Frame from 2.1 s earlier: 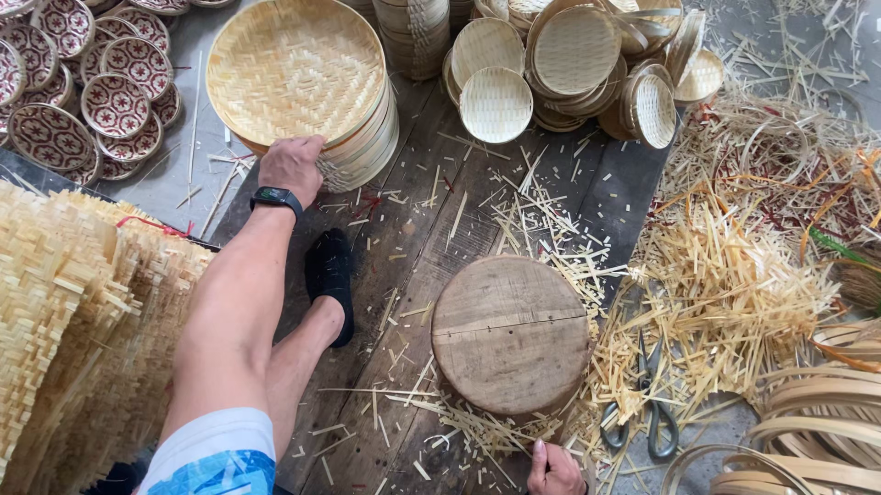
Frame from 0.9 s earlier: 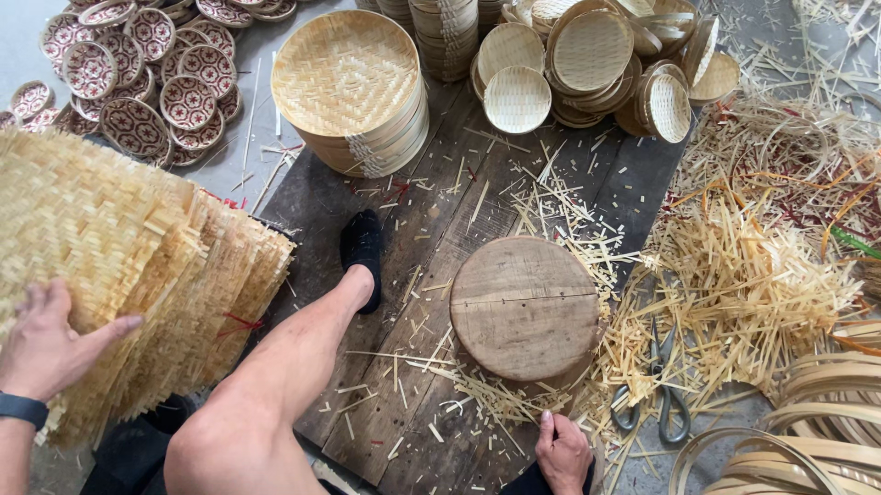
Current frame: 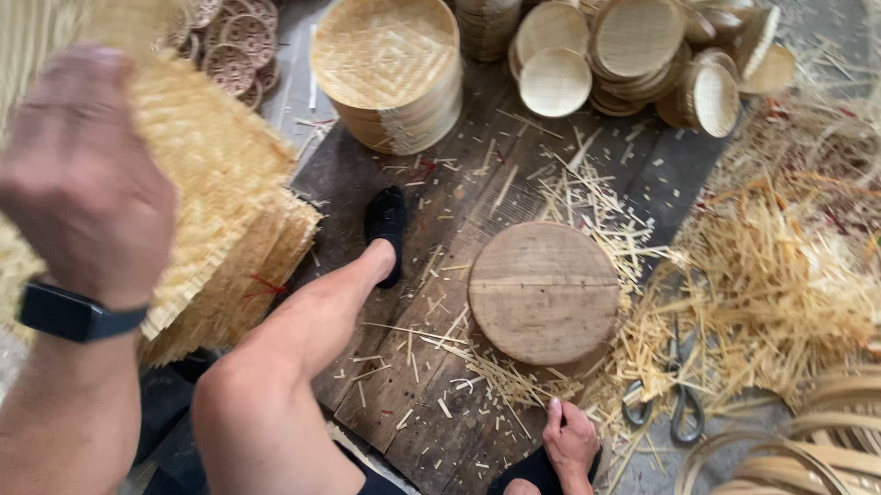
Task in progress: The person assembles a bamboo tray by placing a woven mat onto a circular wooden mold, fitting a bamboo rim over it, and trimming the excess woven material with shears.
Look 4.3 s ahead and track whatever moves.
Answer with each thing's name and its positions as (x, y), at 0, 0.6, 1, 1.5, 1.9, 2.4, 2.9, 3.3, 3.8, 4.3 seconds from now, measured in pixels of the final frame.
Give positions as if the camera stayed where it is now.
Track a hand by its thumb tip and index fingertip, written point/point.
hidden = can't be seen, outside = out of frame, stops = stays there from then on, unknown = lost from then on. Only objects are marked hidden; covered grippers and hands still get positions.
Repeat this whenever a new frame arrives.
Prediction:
square woven bamboo mat: (69, 55) (532, 306) (533, 301) (556, 297) (556, 297) (530, 298) (528, 295) (539, 300) stops
left hand: (106, 113)/(126, 69) (514, 360)/(522, 321) (470, 266)/(458, 265) (493, 292)/(482, 297) (491, 300)/(478, 305) (463, 276)/(449, 258) (496, 371)/(518, 307) (510, 373)/(530, 304) (516, 354)/(523, 292) (554, 337)/(537, 270)
right hand: (555, 401)/(556, 413) (590, 360)/(591, 356) (591, 357)/(598, 355) (520, 339)/(539, 306) (518, 343)/(538, 308) (512, 344)/(532, 308) (571, 330)/(608, 303) (691, 412)/(715, 399) outside outside

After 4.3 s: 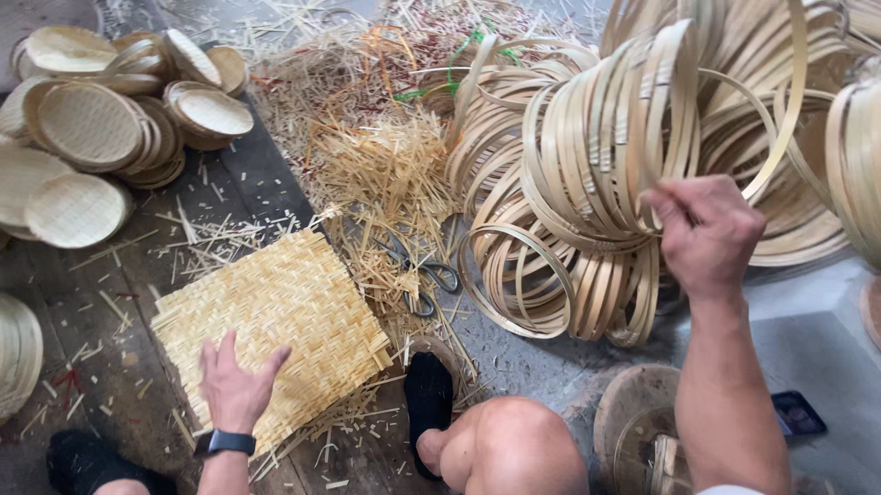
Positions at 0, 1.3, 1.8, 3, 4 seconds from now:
thin bamboo rim hoop: (736, 89) (274, 323) (285, 328) (263, 329) (281, 333)
left hand: (289, 346)/(227, 327) (142, 363)/(181, 363) (154, 373)/(185, 388) (191, 379)/(174, 375) (210, 379)/(203, 381)
right hand: (650, 193)/(659, 192) (346, 220)/(363, 251) (352, 224)/(355, 257) (328, 294)/(330, 273) (341, 290)/(347, 282)

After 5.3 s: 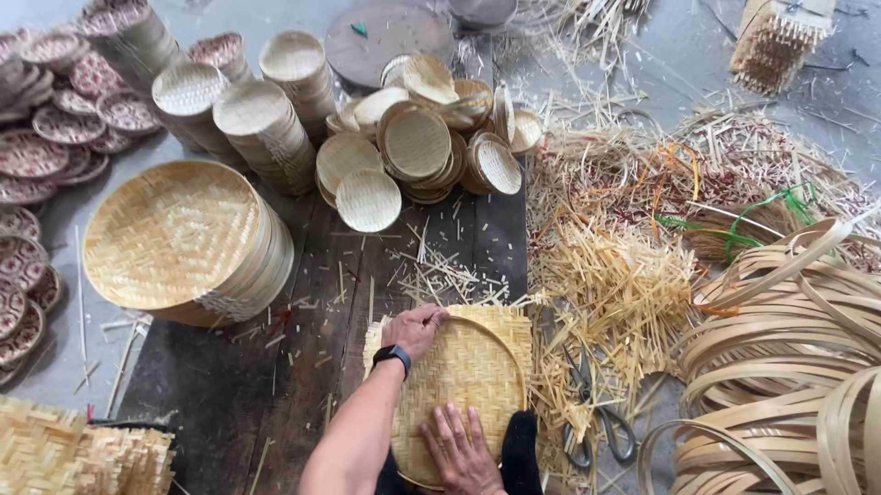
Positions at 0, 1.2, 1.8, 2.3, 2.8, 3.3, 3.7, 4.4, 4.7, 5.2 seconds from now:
square woven bamboo mat: (452, 392) (452, 392) (441, 397) (442, 403) (439, 405) (439, 403) (440, 411) (437, 414) (447, 398) (448, 400)
thin bamboo rim hoop: (452, 399) (454, 395) (441, 404) (444, 406) (439, 409) (440, 406) (439, 415) (439, 417) (446, 400) (448, 403)
left hand: (443, 314)/(442, 314) (451, 311)/(444, 309) (439, 309)/(434, 316) (454, 312)/(434, 327) (453, 314)/(434, 335) (449, 313)/(434, 329) (395, 332)/(389, 333) (394, 336)/(395, 355) (390, 350)/(375, 342) (358, 435)/(341, 427)
right hand: (424, 463)/(425, 422) (417, 448)/(421, 421) (453, 320)/(453, 321) (457, 321)/(452, 331) (496, 334)/(491, 364) (491, 332)/(507, 343) (408, 315)/(436, 342) (413, 323)/(440, 342) (484, 345)/(492, 334) outside

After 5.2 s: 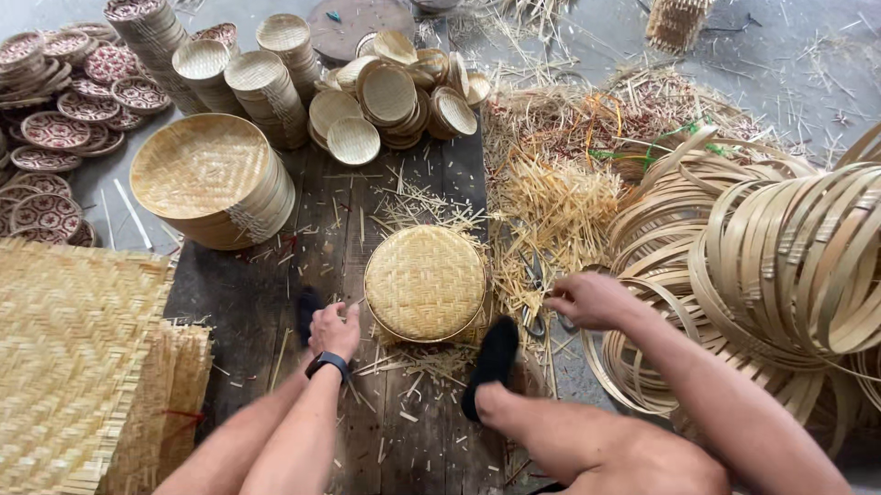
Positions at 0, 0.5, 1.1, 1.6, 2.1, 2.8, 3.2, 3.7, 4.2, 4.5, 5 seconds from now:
square woven bamboo mat: (425, 282) (421, 317) (433, 282) (430, 292) (430, 292) (430, 292) (430, 292) (430, 292) (430, 292) (430, 292) (431, 285)
thin bamboo rim hoop: (425, 285) (421, 320) (432, 283) (429, 292) (429, 292) (429, 292) (429, 292) (429, 292) (429, 292) (429, 292) (432, 285)
large metal shears: (541, 296) (541, 296) (541, 296) (541, 296) (541, 296) (541, 296) (540, 296) (539, 296) (532, 325) (497, 302) (491, 278)
left hand: (356, 308)/(342, 308) (346, 298)/(359, 312) (353, 251)/(377, 264) (413, 312)/(379, 283) (408, 309)/(394, 274) (475, 301)/(432, 271) (467, 317)/(449, 271) (458, 314)/(432, 270) (459, 304)/(446, 261) (461, 301)/(450, 258) (463, 304)/(453, 259)
right hand: (549, 304)/(559, 301) (488, 291)/(475, 307) (500, 259)/(478, 268) (436, 282)/(428, 241) (441, 294)/(441, 258) (537, 329)/(549, 316) (534, 312)/(549, 309) (535, 329)/(552, 318) (521, 345)/(533, 348) (505, 333)/(520, 320) (507, 303)/(514, 293)

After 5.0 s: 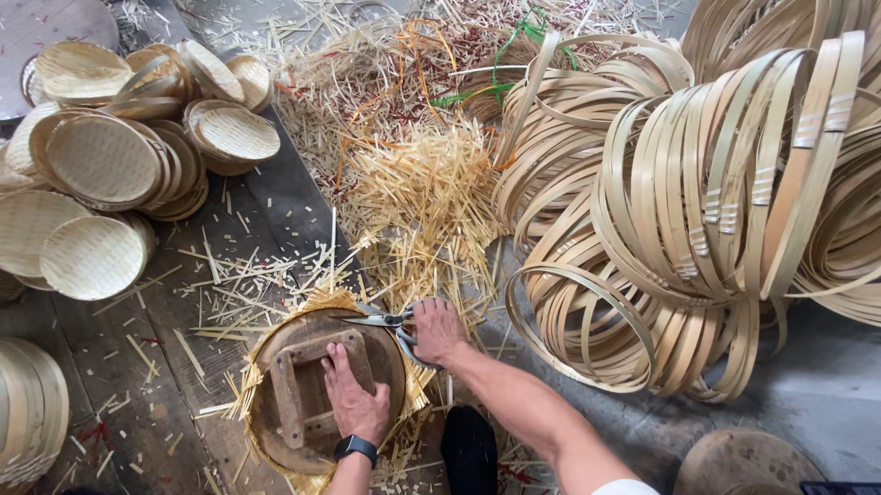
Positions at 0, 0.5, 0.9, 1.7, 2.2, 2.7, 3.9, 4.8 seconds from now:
square woven bamboo mat: (328, 389) (325, 394) (322, 391) (322, 405) (334, 403) (325, 412) (337, 412) (329, 415)
thin bamboo rim hoop: (328, 391) (325, 395) (321, 391) (320, 406) (333, 404) (324, 413) (337, 412) (329, 415)
round wooden mold: (328, 389) (324, 393) (318, 390) (310, 414) (322, 412) (316, 417) (331, 414) (324, 415)
large metal shears: (392, 325) (395, 331) (374, 327) (372, 377) (378, 361) (362, 375) (356, 351) (356, 343)
left hand: (378, 385)/(335, 345) (372, 405)/(346, 352) (366, 415)/(357, 360) (381, 399)/(328, 377) (391, 414)/(348, 379) (388, 421)/(340, 386) (373, 464)/(358, 400) (385, 410)/(324, 373)
right hand: (424, 335)/(425, 318) (425, 338)/(426, 328) (411, 330)/(415, 312) (433, 333)/(427, 315) (443, 317)/(448, 312) (420, 355)/(424, 328) (413, 335)/(414, 317) (391, 337)/(406, 319)

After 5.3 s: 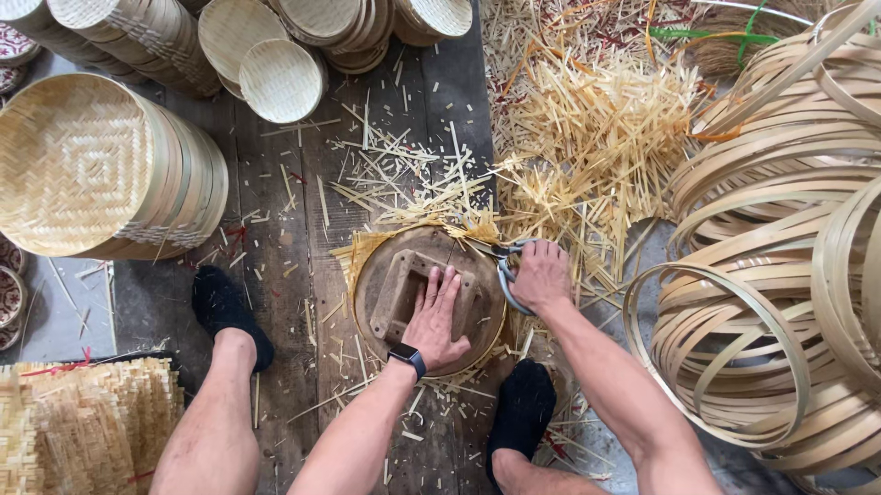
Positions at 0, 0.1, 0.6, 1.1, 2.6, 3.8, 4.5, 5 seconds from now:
large metal shears: (502, 257) (503, 261) (501, 265) (509, 259) (519, 270) (584, 316) (531, 300) (537, 282)
left hand: (466, 343)/(456, 274) (460, 344)/(454, 275) (483, 295)/(422, 271) (485, 316)/(437, 270) (438, 363)/(456, 298) (468, 327)/(446, 304) (479, 327)/(456, 308) (478, 328)/(458, 312)
right hand: (517, 262)/(534, 255) (525, 267)/(536, 271) (521, 270)/(536, 269) (531, 267)/(544, 271) (539, 275)/(551, 279) (588, 335)/(602, 326) (536, 320)/(559, 307) (542, 301)/(565, 295)

